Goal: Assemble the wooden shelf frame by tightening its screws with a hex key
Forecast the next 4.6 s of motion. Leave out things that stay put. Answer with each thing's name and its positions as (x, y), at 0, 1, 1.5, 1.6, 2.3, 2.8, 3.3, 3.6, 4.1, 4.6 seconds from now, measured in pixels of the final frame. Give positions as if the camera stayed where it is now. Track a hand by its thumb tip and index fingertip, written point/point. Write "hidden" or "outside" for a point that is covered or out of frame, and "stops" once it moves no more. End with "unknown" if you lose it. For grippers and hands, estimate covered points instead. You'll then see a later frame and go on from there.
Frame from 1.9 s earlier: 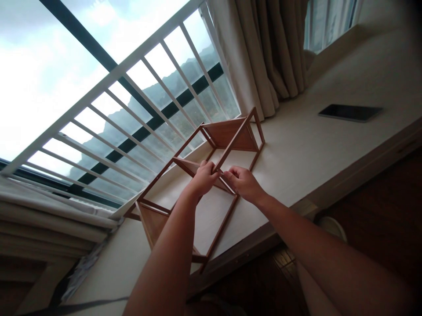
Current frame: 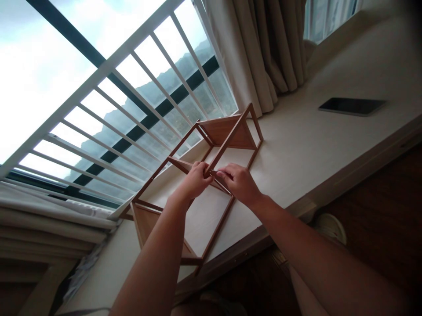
small silver hex key: (216, 173) (214, 174) (215, 172) (216, 174) (213, 177) (210, 175) (209, 179) stops
right hand: (219, 173)/(216, 174) (217, 175)/(215, 181) (217, 176)/(216, 172) (217, 176)/(221, 176) (213, 177)/(228, 181) (211, 174)/(224, 180) (211, 174)/(223, 185) (212, 179)/(218, 175) (220, 184)/(216, 182) (218, 185)/(216, 183)

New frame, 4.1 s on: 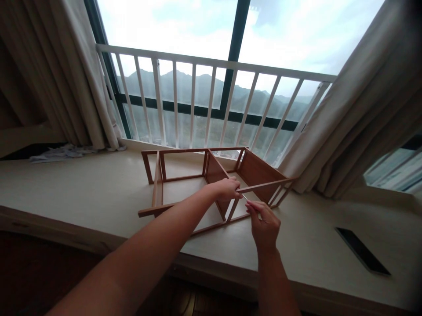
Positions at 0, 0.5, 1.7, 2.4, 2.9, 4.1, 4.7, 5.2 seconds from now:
right hand: (248, 207)/(247, 204) (247, 207)/(244, 204) (246, 204)/(243, 203) (244, 204)/(246, 205) (253, 199)/(249, 207) (251, 202)/(250, 214) (250, 204)/(246, 219) (250, 202)/(248, 217)

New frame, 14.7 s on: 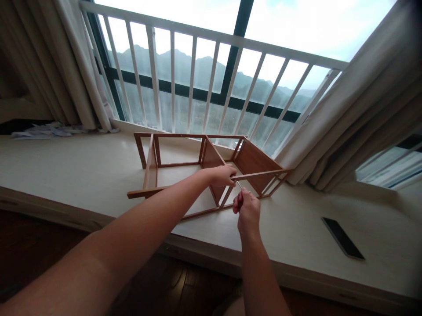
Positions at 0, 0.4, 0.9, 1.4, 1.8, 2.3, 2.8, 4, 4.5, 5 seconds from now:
right hand: (244, 188)/(242, 201) (240, 190)/(237, 201) (240, 191)/(238, 201) (241, 190)/(239, 186) (241, 190)/(239, 183) (242, 187)/(235, 197) (244, 187)/(241, 199) (240, 190)/(237, 191) (240, 189)/(236, 195) (239, 187)/(240, 198)

